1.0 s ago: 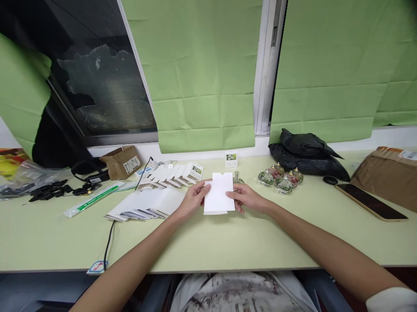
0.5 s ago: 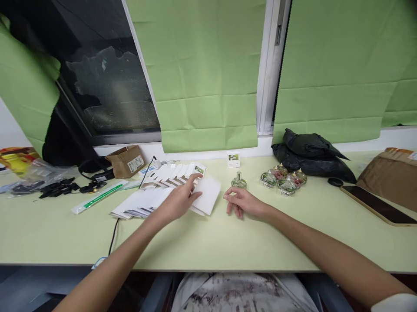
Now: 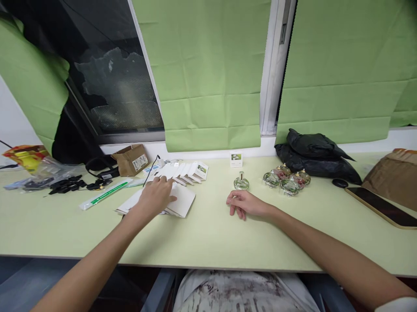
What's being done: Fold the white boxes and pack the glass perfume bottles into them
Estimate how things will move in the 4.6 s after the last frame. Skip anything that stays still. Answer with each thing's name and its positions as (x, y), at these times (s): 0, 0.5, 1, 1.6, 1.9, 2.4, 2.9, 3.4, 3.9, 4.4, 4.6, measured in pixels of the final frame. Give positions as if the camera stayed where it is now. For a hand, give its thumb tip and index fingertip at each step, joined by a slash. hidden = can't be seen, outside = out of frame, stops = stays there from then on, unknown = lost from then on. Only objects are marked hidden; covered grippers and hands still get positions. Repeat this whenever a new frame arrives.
round green glass perfume bottle: (242, 184) (242, 184) (242, 183) (231, 189) (231, 191) stops
clear perfume cap: (241, 174) (241, 174) (242, 175) (232, 181) (233, 181) (233, 182) (234, 181) (238, 171) (243, 182) (245, 184) hidden
left hand: (175, 196)/(176, 184) (186, 206)/(191, 203) (196, 202)/(202, 198) (234, 193)/(230, 180) (237, 195)/(234, 190) (237, 197)/(233, 194) (237, 196)/(232, 195) (237, 196)/(233, 195) stops
right hand: (227, 200)/(229, 205) (238, 185)/(237, 190) (241, 183)/(246, 172) (240, 189)/(235, 178) (235, 188)/(233, 181) (235, 185)/(233, 183) (236, 185)/(233, 183) (240, 175)/(238, 171) (244, 183)/(242, 180) (246, 186)/(242, 179) (240, 183)/(235, 181)

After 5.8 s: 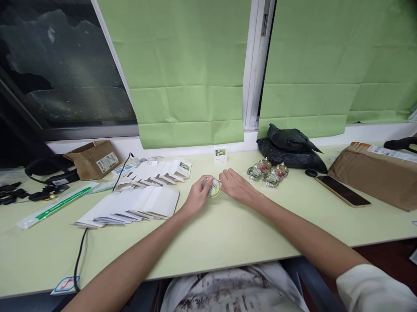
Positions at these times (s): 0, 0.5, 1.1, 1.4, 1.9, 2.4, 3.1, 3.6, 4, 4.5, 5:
round green glass perfume bottle: (213, 188) (207, 184) (213, 185) (221, 193) (247, 176) stops
small perfume spray nozzle: (220, 182) (232, 176) (230, 194) (230, 194) (230, 194) (230, 194) (230, 194) (230, 194) hidden hidden hidden
left hand: (213, 179)/(216, 181) (205, 177)/(206, 178) (213, 183)/(211, 178) (221, 189)/(221, 184) (212, 181)/(213, 176) (213, 182)/(215, 179) (214, 184)/(215, 180) (215, 185)/(215, 181) (211, 182)/(211, 179) stops
right hand: (222, 183)/(220, 186) (236, 177)/(232, 177) (227, 187)/(226, 183) (223, 183)/(224, 184) (245, 166)/(247, 169) (246, 169)/(248, 170) (232, 181)/(228, 178) (244, 180)/(242, 182) (228, 193)/(228, 192) (248, 186)/(243, 180) (240, 197)/(236, 195)

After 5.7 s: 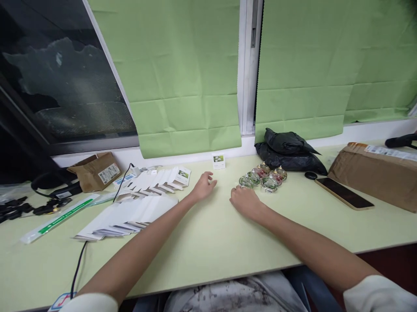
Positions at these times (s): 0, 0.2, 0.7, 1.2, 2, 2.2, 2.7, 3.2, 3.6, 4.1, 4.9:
white perfume box with green picture: (219, 161) (219, 161) (216, 162) (208, 192) (209, 197) stops
left hand: (216, 180)/(213, 175) (217, 164)/(214, 151) (217, 164)/(215, 159) (214, 198)/(208, 190) (213, 209)/(214, 194) (213, 209)/(214, 194) (214, 209)/(213, 194) (214, 210)/(213, 195) (213, 210)/(214, 195) (214, 209)/(210, 183) (216, 212)/(210, 185)
right hand: (236, 197)/(235, 197) (230, 199)/(231, 196) (229, 199)/(230, 195) (215, 190)/(215, 198) (219, 194)/(217, 190) (220, 197)/(218, 190) (220, 196)/(216, 191) (220, 197)/(217, 194) (219, 197)/(218, 195) (221, 194)/(218, 195) (226, 191)/(219, 182)

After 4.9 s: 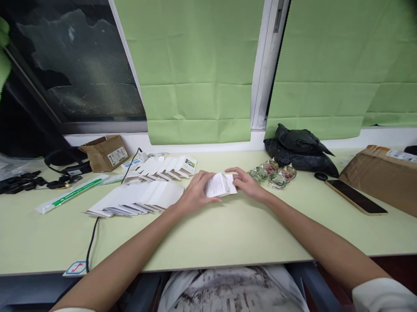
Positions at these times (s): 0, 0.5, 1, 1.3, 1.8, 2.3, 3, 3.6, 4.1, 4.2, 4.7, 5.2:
white perfume box with green picture: (218, 185) (213, 180) (213, 183) (215, 183) (219, 186) (216, 181) (203, 173) (213, 174) (214, 176) (215, 176) (198, 168) (198, 169)
plain white cardboard insert: hidden hidden hidden hidden hidden hidden hidden hidden hidden hidden (232, 163) (218, 206)
left hand: (222, 202)/(218, 175) (216, 191)/(210, 170) (215, 191)/(214, 173) (214, 193)/(214, 173) (221, 200)/(219, 175) (218, 193)/(214, 172) (205, 174)/(201, 166) (212, 185)/(208, 164) (213, 186)/(211, 166) (213, 186)/(211, 166) (203, 176)/(194, 158) (204, 174)/(192, 160)
right hand: (232, 183)/(226, 173) (226, 183)/(229, 192) (223, 185)/(223, 183) (229, 180)/(225, 181) (224, 191)/(225, 192) (232, 172)/(230, 170) (234, 175)/(233, 174) (236, 172)/(233, 167) (227, 178)/(226, 175) (226, 178)/(227, 179) (249, 162)/(247, 163) (222, 188)/(219, 189)

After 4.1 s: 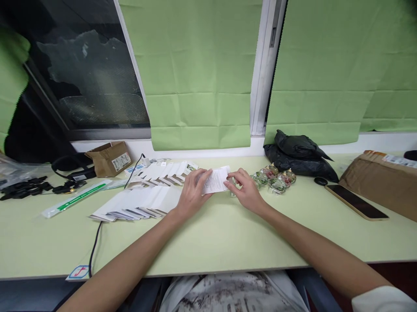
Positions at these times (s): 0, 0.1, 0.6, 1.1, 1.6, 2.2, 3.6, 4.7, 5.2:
white perfume box with green picture: (215, 180) (216, 181) (199, 173) (199, 174) (203, 178) (200, 176) (208, 177) (213, 179) (212, 181)
plain white cardboard insert: hidden hidden (232, 168) (218, 210) (218, 219) stops
left hand: (213, 191)/(212, 171) (213, 191)/(212, 171) (204, 181)/(195, 163) (205, 179)/(194, 165) (210, 184)/(194, 165) (196, 172)/(201, 172) (206, 175)/(213, 175) (207, 176)/(216, 178) (208, 178)/(212, 179)
right hand: (227, 182)/(226, 180) (227, 182)/(227, 184) (248, 167)/(247, 168) (222, 192)/(220, 194) (226, 189)/(224, 184) (222, 192)/(223, 187) (225, 187)/(222, 181) (219, 198)/(221, 180) (226, 191)/(219, 184)

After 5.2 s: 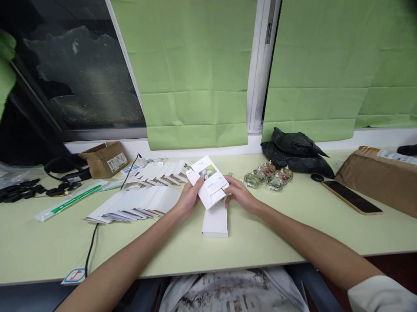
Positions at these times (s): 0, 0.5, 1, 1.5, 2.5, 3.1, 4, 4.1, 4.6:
white perfume box with green picture: (209, 180) (216, 178) (219, 186) (220, 172) (189, 169) stops
plain white cardboard insert: (216, 219) (216, 219) (216, 219) (216, 219) (216, 219) (216, 217) (215, 192) (212, 190) (209, 187)
left hand: (206, 177)/(210, 178) (211, 183)/(213, 179) (210, 181)/(214, 182) (213, 179)/(212, 172) (188, 169)/(181, 165) (191, 165)/(184, 161) (210, 185)/(215, 188) (207, 182)/(213, 188) (203, 181)/(208, 182)
right hand: (224, 190)/(217, 182) (226, 177)/(225, 177) (229, 177)/(227, 181) (230, 175)/(232, 181) (234, 175)/(231, 171) (220, 213)/(223, 201) (226, 183)/(225, 167) (226, 186)/(225, 166) (217, 207)/(219, 173)

